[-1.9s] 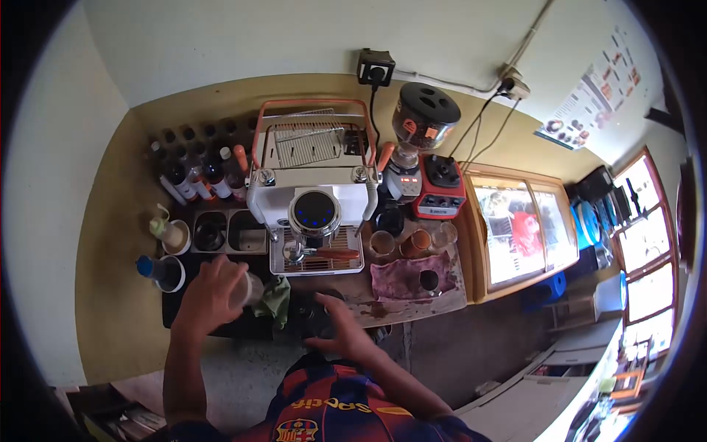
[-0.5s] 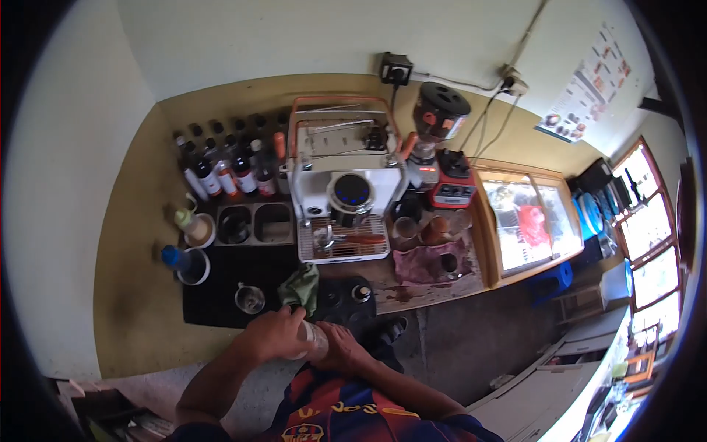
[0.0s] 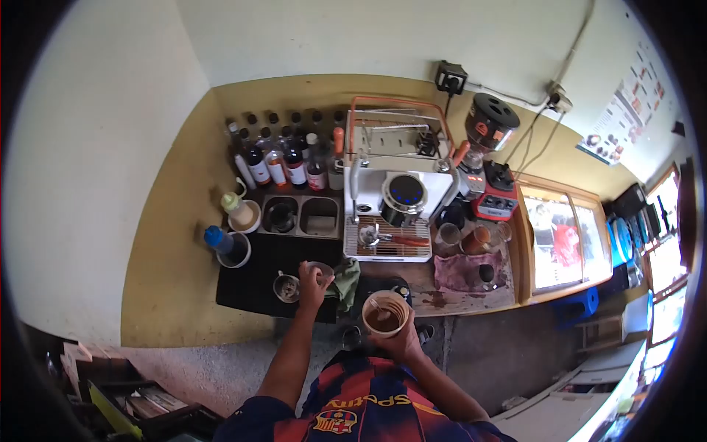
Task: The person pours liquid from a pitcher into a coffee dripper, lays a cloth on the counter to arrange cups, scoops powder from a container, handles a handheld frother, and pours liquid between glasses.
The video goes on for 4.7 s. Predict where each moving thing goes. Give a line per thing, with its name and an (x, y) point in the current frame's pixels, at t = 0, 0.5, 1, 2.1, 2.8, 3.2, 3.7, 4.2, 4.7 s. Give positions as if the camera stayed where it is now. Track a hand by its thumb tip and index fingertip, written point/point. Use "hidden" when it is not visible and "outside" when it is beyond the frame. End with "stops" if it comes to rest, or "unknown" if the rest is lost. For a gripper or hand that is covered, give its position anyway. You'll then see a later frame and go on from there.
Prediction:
clear plastic powder jar: (384, 314) (390, 328) (395, 305) (437, 308) (435, 297) (422, 318) (452, 318) (409, 318) (386, 330)
round translucent jar lid: (319, 274) (319, 274) (319, 274) (319, 274) (319, 274) (319, 274) (319, 274) (319, 274) (339, 272)
small spoon: hidden hidden hidden (479, 325) (502, 282) (509, 276) (517, 304) hidden hidden
left hand: (332, 277)/(317, 270) (351, 308)/(380, 306) (359, 300)/(363, 269) (409, 293)/(415, 279) (420, 303)/(430, 295) (414, 332)/(421, 320) (432, 321)/(438, 308) (371, 310)/(355, 280) (345, 285)/(333, 251)
right hand: (368, 337)/(396, 300) (383, 353)/(392, 302) (427, 321)/(426, 299) (488, 329)/(480, 331) (514, 291)/(513, 290) (519, 285)/(521, 284) (529, 311)/(530, 308) (403, 348)/(417, 302) (368, 348)/(385, 314)

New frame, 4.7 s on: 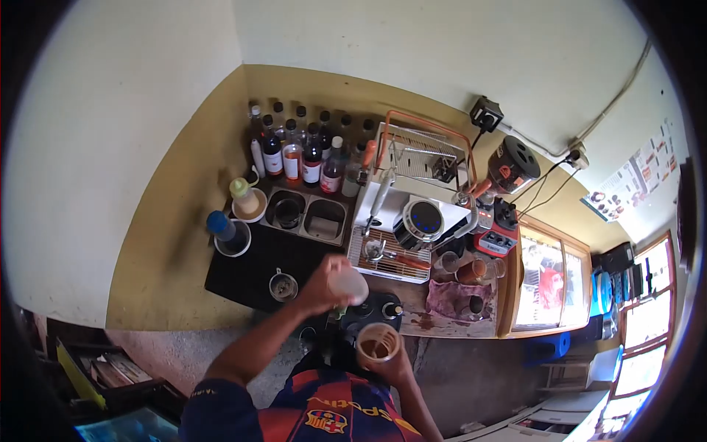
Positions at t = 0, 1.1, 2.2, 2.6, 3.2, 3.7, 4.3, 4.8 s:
clear plastic powder jar: (378, 346) (317, 287) (305, 260) stops
round translucent jar lid: (348, 286) (315, 275) (303, 251) stops
steel coffee dripper cup with handle: (283, 287) hidden (284, 287) (301, 312) (465, 259) (462, 258) (436, 260) (469, 291)
clear serving glass: (446, 263) (446, 263) (446, 263) (446, 263) hidden hidden (435, 273) hidden
clear pouring glass: (495, 269) (495, 269) (495, 269) (495, 269) (495, 271) (517, 276) (512, 308) (514, 299)
left hand: (354, 302)/(345, 264) (314, 298)/(324, 258) (290, 305)/(284, 270) (307, 325)/(300, 294) (465, 271)/(470, 245) (462, 276)/(452, 245) (443, 270)/(430, 260) (469, 305)/(462, 286)
right hand: (361, 362)/(381, 331) (319, 308)/(315, 267) (395, 299)/(396, 300) (499, 289)/(507, 289) (484, 275)/(499, 265) (507, 283)/(518, 271) (498, 318)/(511, 300) (508, 317)/(522, 288)

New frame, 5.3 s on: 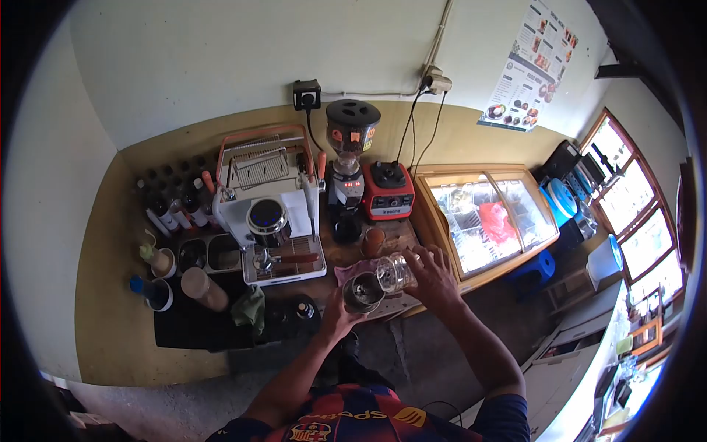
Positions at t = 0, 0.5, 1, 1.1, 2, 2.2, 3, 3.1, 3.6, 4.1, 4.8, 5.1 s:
steel coffee dripper cup with handle: (363, 292) (362, 324) (348, 307) (341, 296) (336, 275) stops
clear pouring glass: (395, 272) (393, 310) (422, 287) (430, 276) (398, 233) stops
white handheld frother: (158, 223) (158, 223) (158, 223) (158, 223) (158, 223) (158, 223) (158, 222) (157, 222) (88, 180) (303, 363) (444, 341) (457, 306)
left hand: (366, 311)/(355, 285) (365, 344)/(356, 314) (356, 326)/(344, 302) (353, 315)/(338, 296) (331, 323)/(323, 318) (190, 278)/(188, 278) (157, 217)/(154, 210) (156, 217)/(154, 212) (86, 165)/(90, 157) (283, 330)/(289, 330) (422, 311)/(427, 313) (431, 289)/(436, 293)
right hand: (407, 290)/(404, 251) (410, 319)/(400, 293) (404, 301)/(425, 276) (417, 285)/(436, 265) (407, 243)/(418, 228) (446, 255)/(446, 250) (452, 361)/(461, 350) (441, 357)/(449, 346) (129, 245)/(134, 178) (320, 380)/(316, 369) (466, 358)/(468, 353) (479, 312)/(482, 305)

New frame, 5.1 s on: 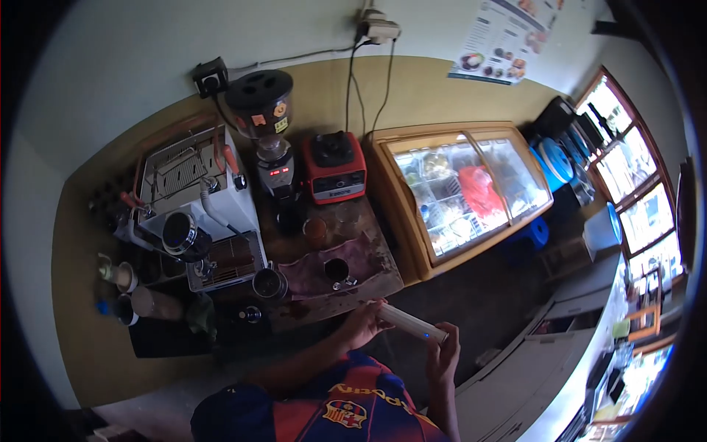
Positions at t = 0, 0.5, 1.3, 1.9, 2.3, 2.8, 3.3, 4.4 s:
white handheld frother: (409, 323) (395, 280) (374, 270) (367, 267) (363, 268) (367, 267) (361, 264) (363, 272)
left hand: (376, 300)/(384, 302) (362, 268)/(369, 262) (349, 264)/(354, 255) (341, 261)/(348, 252) (337, 264)/(342, 254) (341, 261)/(347, 252) (334, 259)/(340, 249) (335, 267)/(342, 257)
right hand: (432, 337)/(438, 326) (407, 283)/(413, 263) (372, 272)/(374, 250) (359, 266)/(357, 246) (355, 265)/(351, 245) (360, 261)/(355, 243) (353, 261)/(348, 241) (353, 266)/(346, 247)

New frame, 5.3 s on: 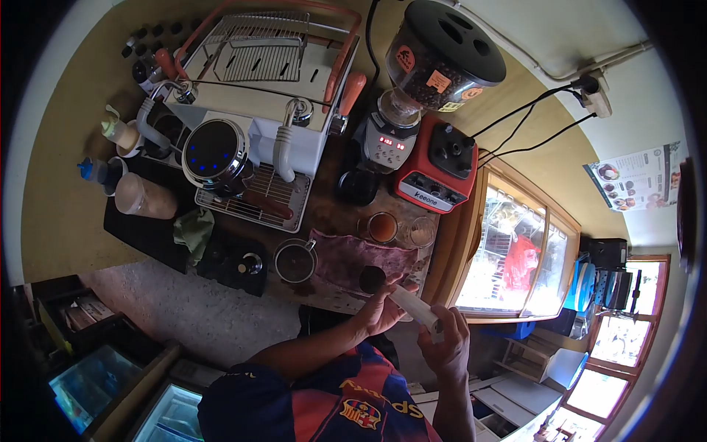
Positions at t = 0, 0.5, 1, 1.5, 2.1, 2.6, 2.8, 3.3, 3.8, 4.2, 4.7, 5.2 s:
right hand: (421, 331)/(434, 311) (417, 334)/(428, 313) (415, 334)/(423, 315) (419, 329)/(427, 309) (416, 322)/(425, 301) (416, 330)/(425, 311) (419, 332)/(427, 312) (419, 330)/(429, 309) (421, 328)/(428, 308) (413, 332)/(423, 311) (407, 328)/(419, 308) (415, 324)/(427, 304)

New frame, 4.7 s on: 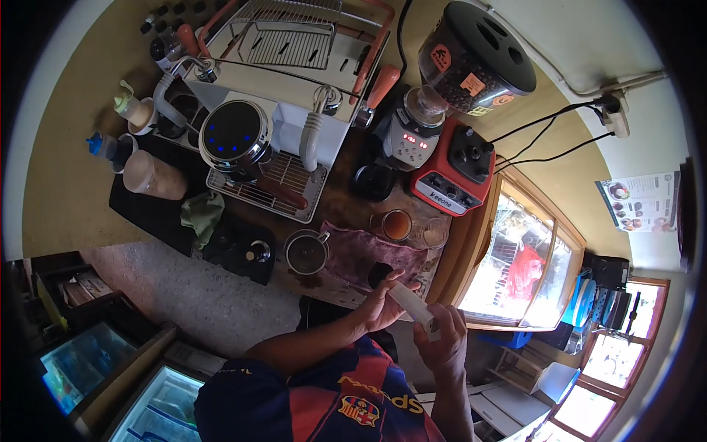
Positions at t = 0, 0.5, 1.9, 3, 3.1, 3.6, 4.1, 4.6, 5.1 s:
white handheld frother: (412, 305) (420, 304) (417, 308) (417, 305) (417, 305) (415, 310) (419, 309) (419, 308) (425, 328)
left hand: (393, 281)/(403, 270) (401, 279)/(411, 271) (400, 284)/(409, 275) (399, 280)/(409, 272) (399, 279)/(408, 271) (395, 287)/(407, 279) (401, 283)/(412, 275) (399, 283)/(410, 274) (406, 299)/(418, 290)
right hand: (416, 328)/(430, 309) (424, 325)/(438, 306) (424, 330)/(436, 313) (425, 326)/(435, 310) (425, 326)/(435, 310) (424, 330)/(435, 313) (426, 330)/(438, 313) (428, 328)/(439, 312) (433, 351)/(450, 340)

